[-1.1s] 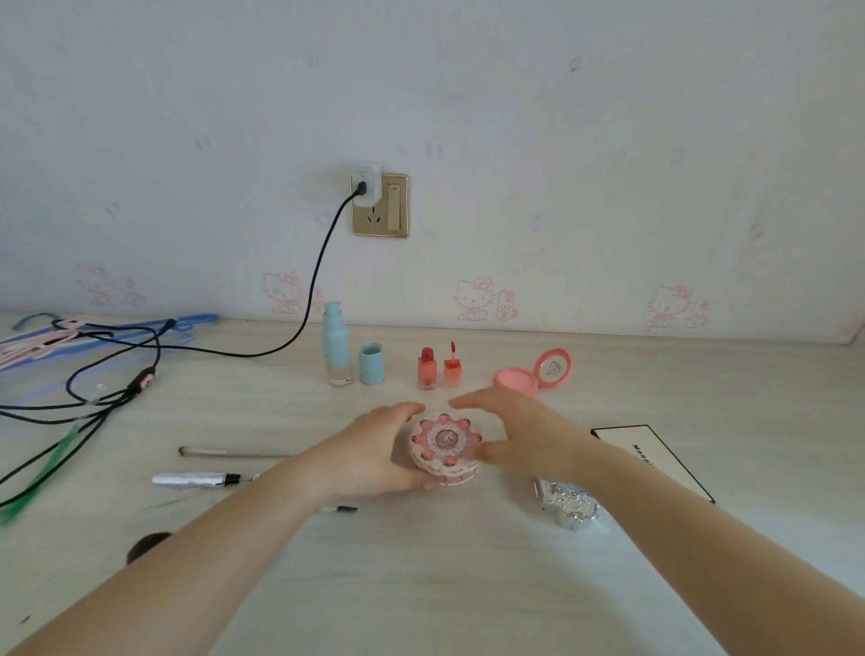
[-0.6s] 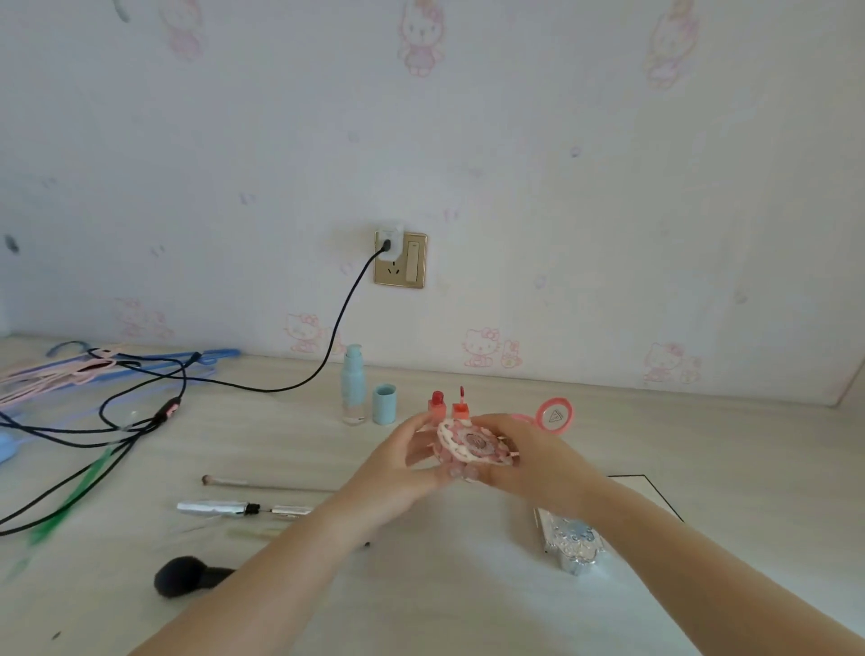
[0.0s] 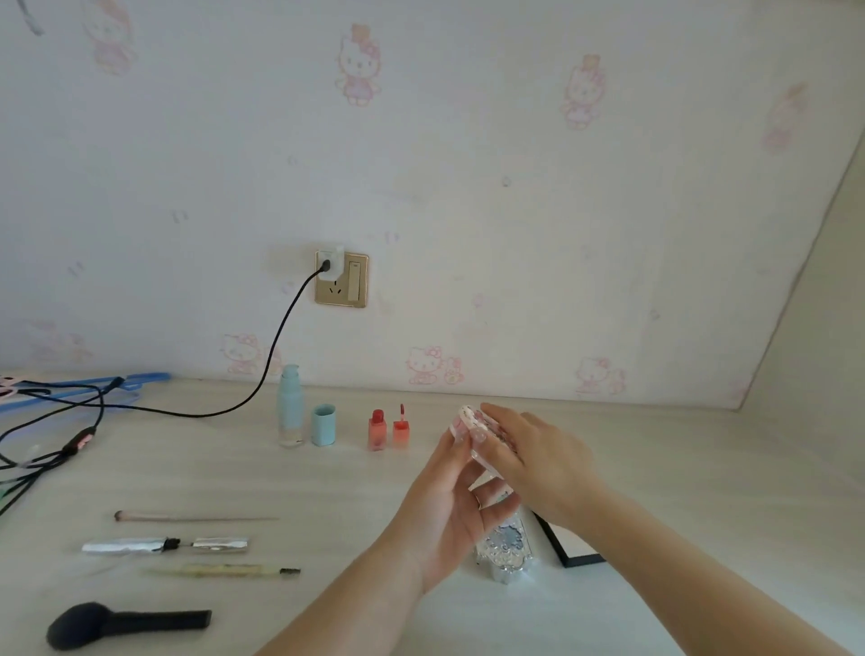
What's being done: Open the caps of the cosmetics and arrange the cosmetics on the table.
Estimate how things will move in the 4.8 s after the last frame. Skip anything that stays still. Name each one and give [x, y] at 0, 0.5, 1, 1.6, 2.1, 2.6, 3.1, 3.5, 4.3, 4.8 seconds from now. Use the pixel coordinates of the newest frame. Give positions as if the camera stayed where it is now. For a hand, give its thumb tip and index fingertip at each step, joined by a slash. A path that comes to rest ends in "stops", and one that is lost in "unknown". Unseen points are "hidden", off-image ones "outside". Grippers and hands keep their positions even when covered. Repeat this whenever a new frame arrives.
ornate pink round powder compact: [473, 430] [547, 439] [580, 435] [555, 446] stops
ornate silver eyeshadow palette: [503, 540] [503, 540] [503, 540] [503, 540] [503, 540] [503, 540] [503, 540] [489, 520] [458, 492] [438, 458]
left hand: [476, 422]/[502, 428] [516, 425]/[553, 436] [555, 436]/[569, 428] [552, 447]/[542, 454] [548, 446]/[535, 452] [523, 445]/[528, 447] [478, 480]/[470, 458] [480, 527]/[495, 509] [434, 469]/[433, 429] [439, 444]/[442, 431]
right hand: [474, 427]/[473, 405] [623, 376]/[585, 415] [660, 401]/[627, 419] [621, 409]/[600, 431] [610, 411]/[593, 433] [620, 420]/[623, 429] [503, 511]/[513, 471] [476, 549]/[477, 496] [465, 522]/[460, 451] [436, 469]/[440, 448]

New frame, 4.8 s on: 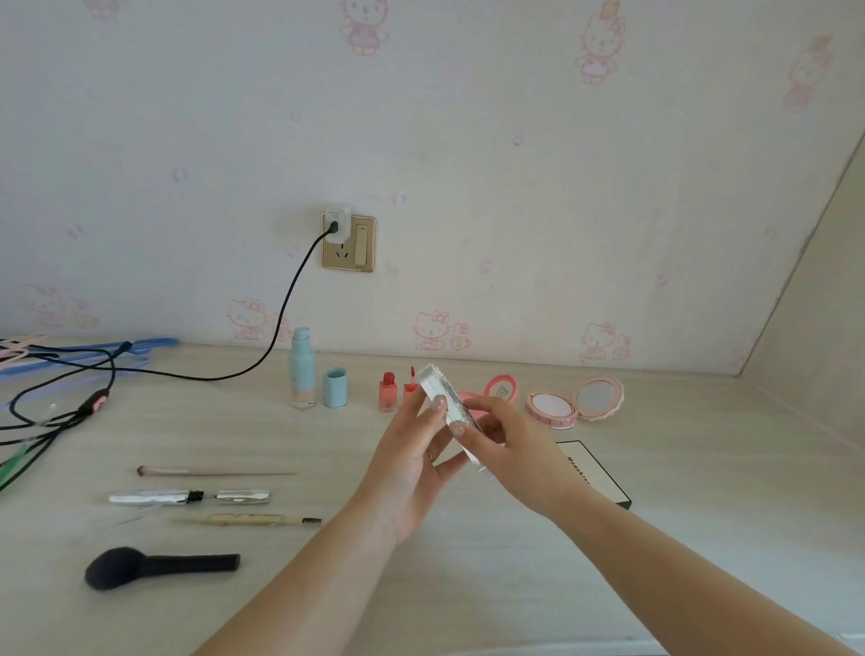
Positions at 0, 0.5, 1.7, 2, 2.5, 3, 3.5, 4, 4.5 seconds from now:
ornate silver eyeshadow palette: [453, 413] [454, 439] [462, 465] stops
black and cream rectangular palette: [589, 473] [589, 473] [589, 473] [589, 473] [589, 473] [581, 472] [584, 452] [602, 460] [606, 461]
left hand: [455, 399]/[460, 385] [420, 412]/[454, 419] [427, 436]/[433, 420] [431, 442]/[432, 421] [533, 507]/[565, 488] [609, 514]/[590, 460] [599, 460]/[613, 452] [600, 456]/[622, 435] [572, 457]/[602, 454]
right hand: [451, 424]/[454, 405] [480, 404]/[461, 431] [500, 423]/[507, 457] [492, 420]/[498, 461] [600, 439]/[592, 420] [568, 506]/[578, 439] [595, 465]/[609, 414] [610, 478]/[588, 451] [678, 449]/[640, 447]

